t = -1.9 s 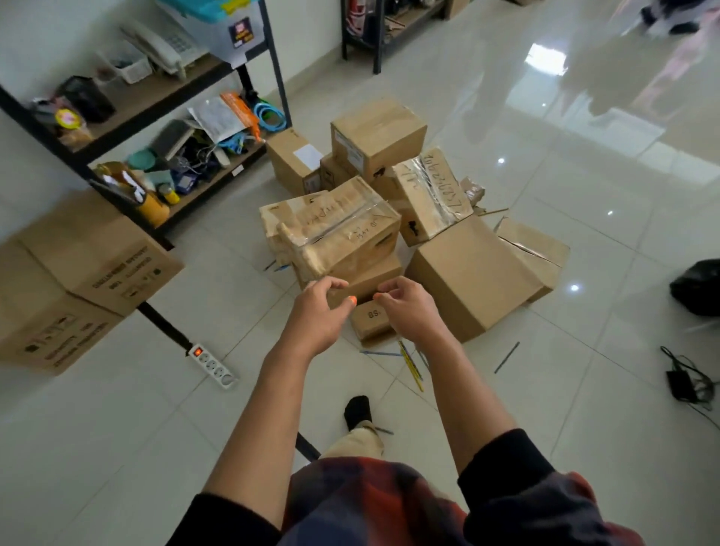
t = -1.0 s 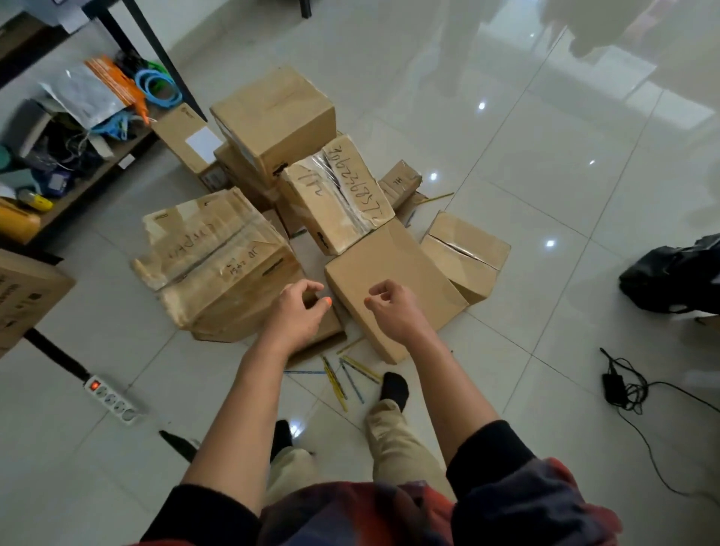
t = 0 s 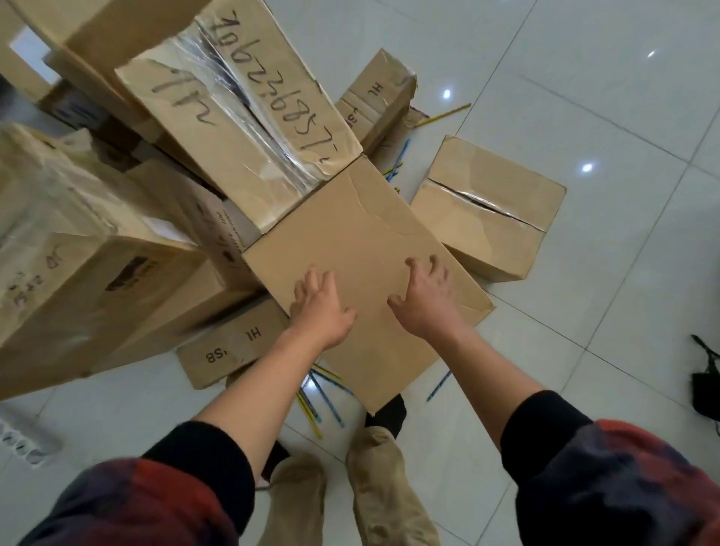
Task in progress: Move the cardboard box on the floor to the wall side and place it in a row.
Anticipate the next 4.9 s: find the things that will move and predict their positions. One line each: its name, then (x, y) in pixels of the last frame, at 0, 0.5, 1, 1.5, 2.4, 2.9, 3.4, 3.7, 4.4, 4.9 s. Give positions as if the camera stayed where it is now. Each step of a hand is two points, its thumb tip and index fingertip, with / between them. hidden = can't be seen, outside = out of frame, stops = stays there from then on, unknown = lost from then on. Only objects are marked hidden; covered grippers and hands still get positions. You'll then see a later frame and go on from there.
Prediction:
plain brown carton with printed handling symbols: (367, 281) (362, 293) (356, 312) (340, 341) (341, 396) (303, 428) (168, 527) outside outside outside
left hand: (353, 307)/(330, 268) (361, 317)/(317, 280) (344, 328)/(296, 299) (340, 295)/(287, 302) (306, 381)/(266, 336) (193, 450)/(197, 434) outside outside unknown
right hand: (392, 294)/(411, 257) (401, 317)/(445, 248) (389, 337)/(432, 279) (367, 346)/(394, 318) (398, 383)/(429, 378) (350, 440)/(386, 407) outside/(228, 470) outside unknown

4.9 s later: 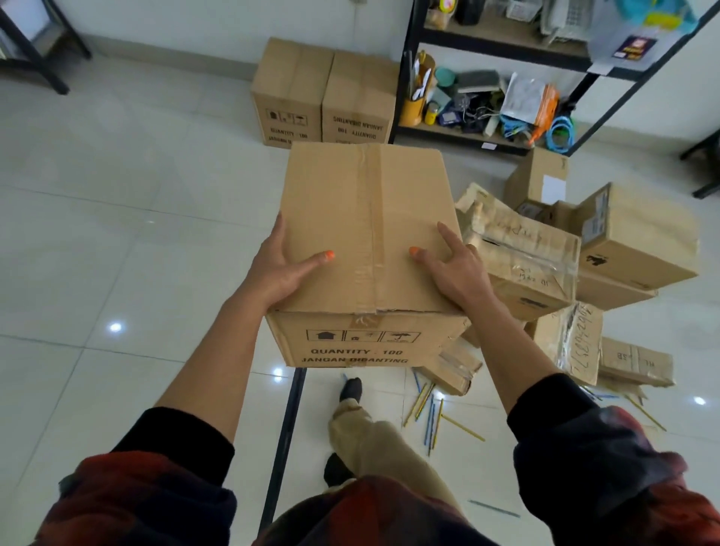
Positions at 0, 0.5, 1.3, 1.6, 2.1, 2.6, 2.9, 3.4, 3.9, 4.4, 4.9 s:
plain brown carton with printed handling symbols: (367, 250) (316, 197) (251, 120) (243, 96) (212, 68) (192, 66) (203, 89) (235, 108) (237, 105) (237, 98) (241, 91)
left hand: (331, 250)/(279, 210) (261, 165)/(217, 143) (154, 47)/(130, 29) (149, 12)/(130, 4) outside outside (139, 16)/(126, 16) (194, 79)/(180, 69) (204, 93)/(196, 71) (198, 102)/(200, 77) (203, 89)/(202, 71)
right hand: (418, 245)/(444, 221) (340, 153)/(371, 134) (232, 41)/(266, 37) (222, 11)/(255, 12) outside outside (189, 33)/(211, 33) (224, 86)/(238, 79) (221, 95)/(235, 85) (227, 106)/(236, 83) (239, 96)/(243, 80)

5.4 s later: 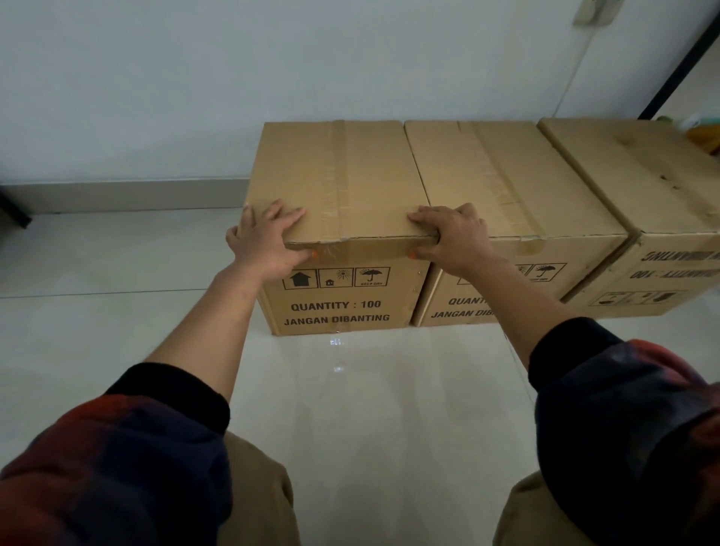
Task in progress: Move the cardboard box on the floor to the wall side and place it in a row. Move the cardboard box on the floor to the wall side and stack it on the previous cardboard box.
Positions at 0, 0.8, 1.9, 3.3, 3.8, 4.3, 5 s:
plain brown carton with printed handling symbols: (340, 225) (335, 210) (334, 220) stops
left hand: (315, 248)/(300, 203) (372, 268)/(340, 221) unknown
right hand: (409, 248)/(410, 209) (409, 264)/(420, 225) unknown

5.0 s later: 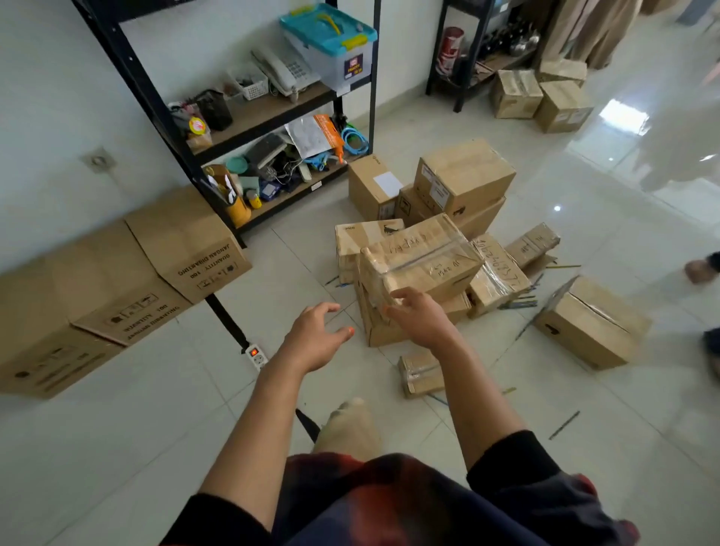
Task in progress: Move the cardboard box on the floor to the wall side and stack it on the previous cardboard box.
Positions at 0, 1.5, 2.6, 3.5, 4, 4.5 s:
worn taped box marked 'empty': (421, 265) (421, 265) (414, 267) (463, 273) (507, 258) (518, 261)
left hand: (352, 325)/(339, 304) (407, 245)/(383, 248) (414, 275)/(387, 265) (466, 261)/(432, 256) (510, 236)/(486, 224) (515, 230)/(501, 222)
right hand: (384, 305)/(393, 293) (422, 229)/(413, 226) (448, 255)/(449, 240) (491, 248)/(512, 230) (536, 241)/(551, 237) (541, 248)/(558, 250)

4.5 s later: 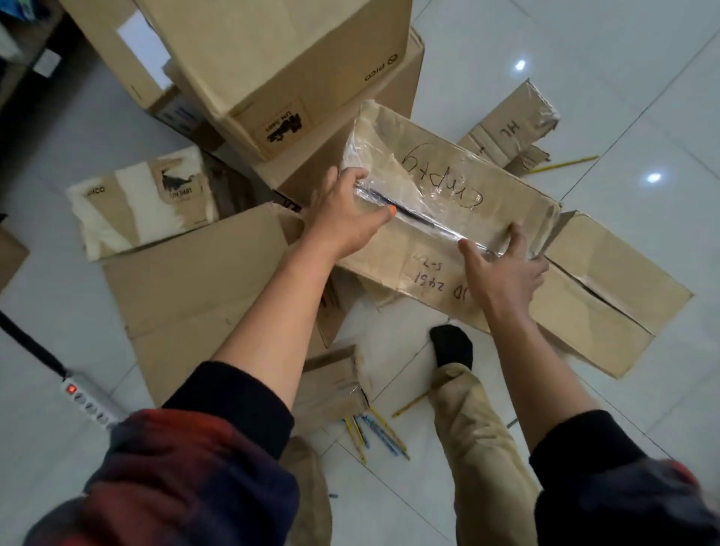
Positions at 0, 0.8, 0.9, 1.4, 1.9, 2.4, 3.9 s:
worn taped box marked 'empty': (444, 214) (427, 197) stops
plain brown carton with printed handling symbols: (202, 304) (202, 304) (202, 304) (207, 309) (195, 325) (205, 318) outside
left hand: (391, 205)/(367, 171) (296, 367)/(276, 345) (273, 376)/(253, 357) (223, 424)/(198, 415) (208, 428)/(183, 427) (210, 400)/(200, 416) outside
right hand: (463, 237)/(513, 224) (324, 308)/(324, 304) (308, 332)/(313, 312) (252, 398)/(271, 342) (234, 341)/(241, 342) (221, 314)/(215, 275) outside

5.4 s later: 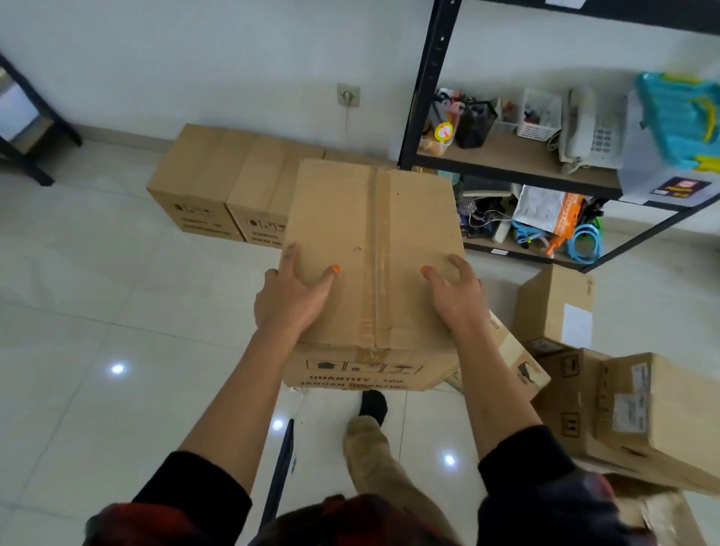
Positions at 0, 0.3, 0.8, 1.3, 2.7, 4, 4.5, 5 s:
plain brown carton with printed handling symbols: (374, 270) (378, 229) (337, 167) (290, 117) (339, 115) (346, 109) (346, 109) (348, 118)
left hand: (334, 263)/(292, 240) (342, 232)/(305, 218) (307, 186)/(281, 172) (272, 148)/(255, 134) (308, 187)/(303, 151) (313, 168)/(303, 139) (311, 171)/(302, 145) (323, 185)/(318, 179)
right hand: (430, 266)/(453, 253) (427, 238)/(446, 231) (385, 193)/(404, 189) (339, 161)/(361, 160) (357, 199)/(360, 168) (367, 181)/(368, 157) (367, 184)/(368, 161) (356, 183)/(365, 176)

